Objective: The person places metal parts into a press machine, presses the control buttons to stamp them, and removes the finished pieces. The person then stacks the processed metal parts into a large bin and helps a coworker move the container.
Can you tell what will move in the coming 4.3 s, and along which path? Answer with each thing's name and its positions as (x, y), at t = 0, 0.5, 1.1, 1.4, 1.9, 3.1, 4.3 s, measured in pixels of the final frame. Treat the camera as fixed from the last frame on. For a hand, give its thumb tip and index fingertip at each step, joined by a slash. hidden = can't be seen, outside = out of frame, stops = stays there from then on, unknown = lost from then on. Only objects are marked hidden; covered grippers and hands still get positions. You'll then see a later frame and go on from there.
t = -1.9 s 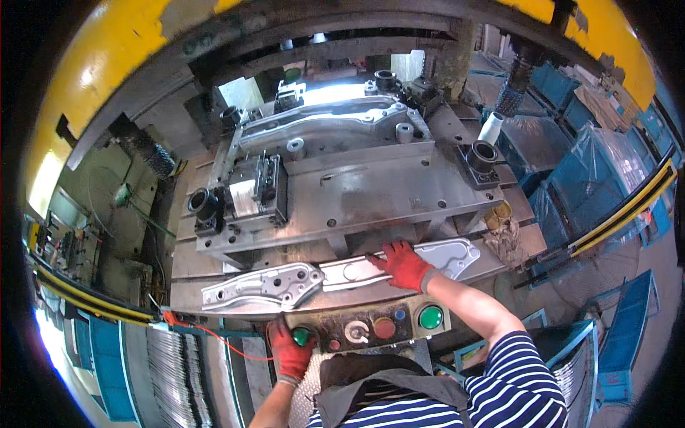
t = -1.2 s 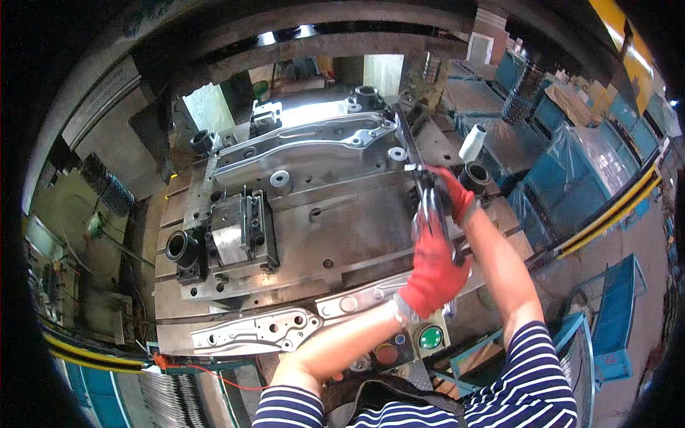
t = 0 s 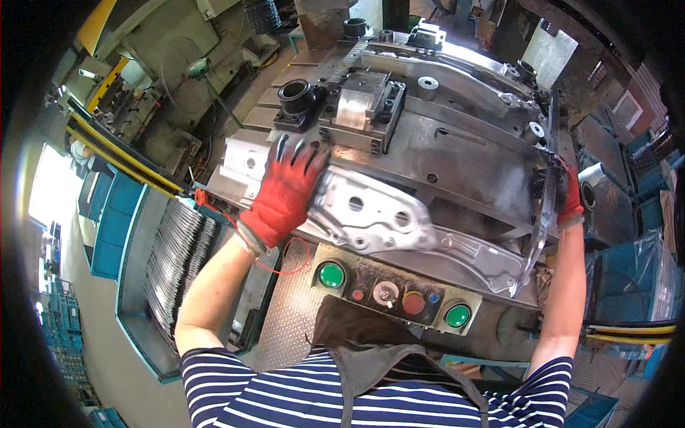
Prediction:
stamped silver metal bracket: (326, 200) (317, 209) (312, 207) stops
stamped silver metal bracket: (549, 193) (548, 190) (476, 74) (466, 74) stops
stamped silver metal bracket: (460, 255) (460, 255) (460, 255) (460, 255) (460, 255) (460, 255) (533, 196)
left hand: (304, 194)/(323, 152) (312, 203)/(318, 184) (276, 238)/(260, 210) (295, 243)/(280, 214) (323, 274)/(318, 255) (318, 271)/(308, 249) (527, 260)/(535, 200)
right hand: (563, 164)/(550, 159) (546, 161)/(545, 155) (444, 78)/(440, 61) (439, 77)/(441, 58) (466, 314)/(480, 309) (456, 312)/(469, 308) (544, 167)/(534, 155)

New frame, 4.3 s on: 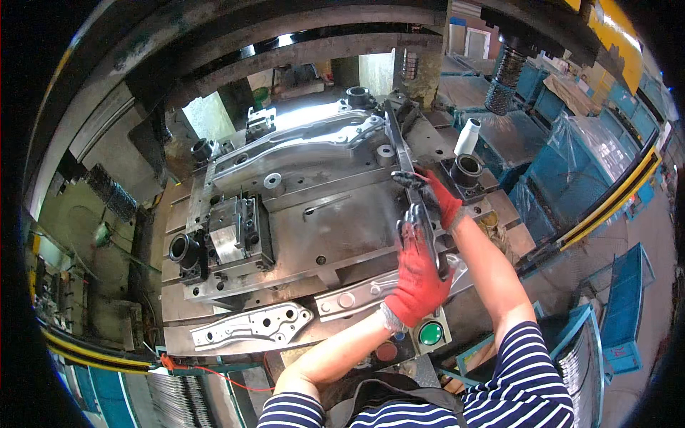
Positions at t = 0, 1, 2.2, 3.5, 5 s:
stamped silver metal bracket: (300, 137) (263, 236) (253, 327) stops
stamped silver metal bracket: (420, 203) (433, 203) (307, 137) (300, 145) (300, 145)
left hand: (444, 264)/(414, 218) (243, 237)/(237, 198) (241, 357)/(215, 342) (306, 372)/(288, 360) (300, 372)/(284, 360)
right hand: (413, 174)/(399, 170) (418, 169)/(406, 175) (281, 157)/(273, 148) (442, 303)/(454, 279) (422, 320)/(427, 298)

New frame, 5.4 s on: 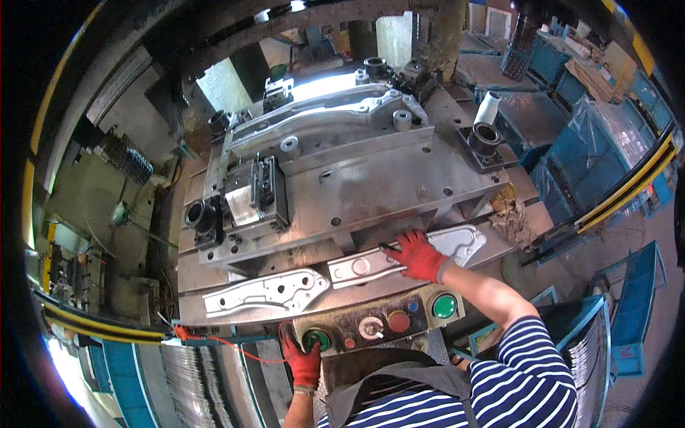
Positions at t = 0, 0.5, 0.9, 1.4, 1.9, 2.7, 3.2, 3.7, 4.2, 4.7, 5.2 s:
stamped silver metal bracket: (316, 112) (316, 112) (316, 112) (316, 112) (312, 116) (257, 294) (270, 297) stops
stamped silver metal bracket: (407, 257) (448, 181) (438, 161) (441, 160) (444, 166) (451, 158) (457, 150) (339, 97) (327, 111) (316, 114) (316, 114)
left hand: (316, 345)/(287, 329) (461, 239)/(429, 176) (466, 239)/(430, 186) (463, 243)/(440, 189) (316, 125)/(314, 97) (251, 305)/(237, 270) (269, 309)/(251, 281) (259, 320)/(235, 300) (262, 312)/(238, 295) (314, 336)/(297, 327) (311, 342)/(292, 326)
right hand: (404, 274)/(384, 248) (441, 145)/(427, 151) (432, 139)/(419, 138) (442, 137)/(429, 138) (438, 135)/(425, 138) (440, 127)/(430, 132) (442, 131)/(433, 120) (318, 120)/(302, 104) (306, 130)/(299, 107) (471, 285)/(476, 271) (438, 303)/(453, 285)

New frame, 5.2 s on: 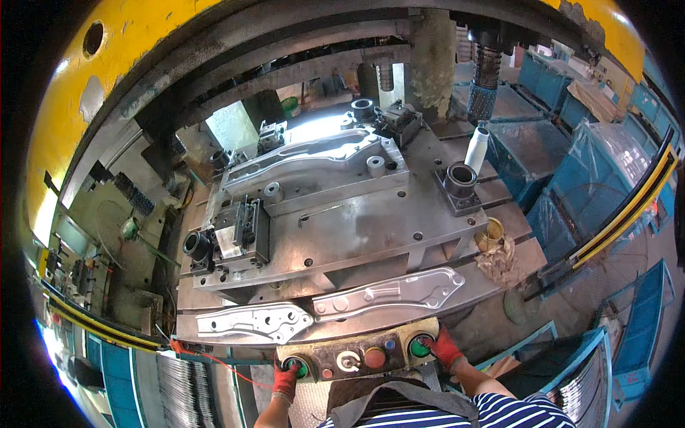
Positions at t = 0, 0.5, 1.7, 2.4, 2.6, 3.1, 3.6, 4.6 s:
stamped silver metal bracket: (390, 293) (390, 293) (390, 293) (390, 293) (390, 293) (402, 294) (424, 238) (415, 215)
left hand: (296, 369)/(280, 353) (295, 364)/(281, 355) (296, 367)/(283, 355) (286, 368)/(277, 357) (282, 363)/(270, 353) (284, 363)/(267, 349) (406, 307)/(378, 245) (304, 167)/(297, 137)
right hand: (422, 341)/(440, 324) (421, 338)/(435, 322) (428, 332)/(443, 306) (384, 315)/(372, 287) (390, 313)/(378, 284) (395, 312)/(382, 284) (413, 217)/(407, 208) (419, 182)/(401, 188)

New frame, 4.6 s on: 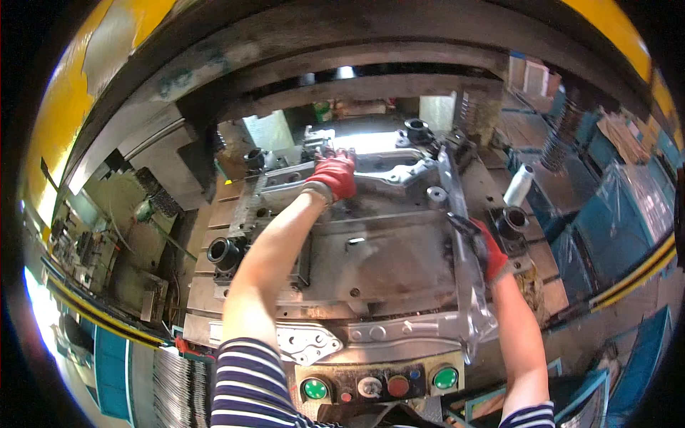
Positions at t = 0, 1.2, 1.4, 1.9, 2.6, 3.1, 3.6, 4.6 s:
stamped silver metal bracket: (345, 174) (278, 338) (273, 338) (290, 344) stops
stamped silver metal bracket: (463, 251) (475, 244) (466, 227) (366, 161) (351, 173) stops
left hand: (353, 184)/(348, 150) (276, 340)/(273, 315) (280, 358)/(270, 320) (257, 368)/(230, 347) (324, 389)/(303, 369) (306, 382)/(292, 364) (305, 374)/(304, 370) (313, 385)/(300, 370)
right hand: (474, 220)/(454, 222) (469, 218)/(460, 221) (456, 221)/(458, 204) (349, 182)/(337, 168) (423, 298)/(426, 266) (438, 376)/(457, 362) (431, 372)/(451, 357) (408, 345)/(407, 316)

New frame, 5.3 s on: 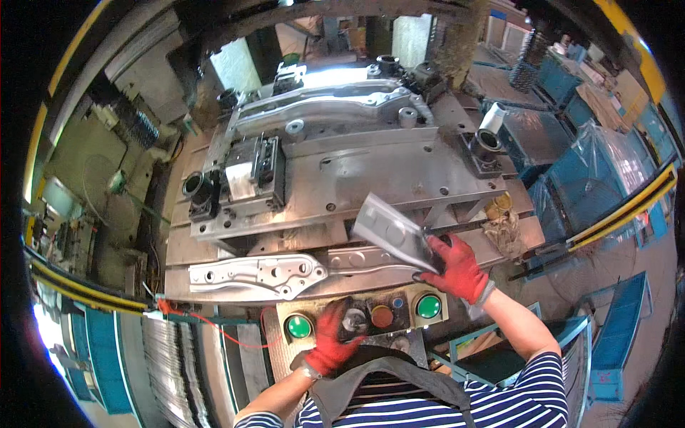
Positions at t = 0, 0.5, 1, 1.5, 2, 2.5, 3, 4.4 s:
stamped silver metal bracket: (323, 104) (323, 104) (323, 104) (321, 103) (323, 101) (326, 94) (274, 245) (264, 283)
stamped silver metal bracket: (417, 244) (433, 156) (440, 174) (442, 172) (438, 174) (438, 173) (448, 169) (338, 90)
left hand: (365, 338)/(346, 298) (462, 214)/(427, 159) (363, 127)/(355, 80) (326, 108)/(322, 69) (326, 124)/(330, 75) (320, 112)/(322, 77) (256, 250)/(258, 203) (268, 327)/(232, 307)
right hand: (426, 272)/(428, 237) (433, 121)/(417, 129) (444, 137)/(424, 146) (439, 139)/(426, 142) (443, 133)/(421, 139) (439, 139)/(426, 134) (448, 143)/(435, 142) (312, 108)/(301, 98)

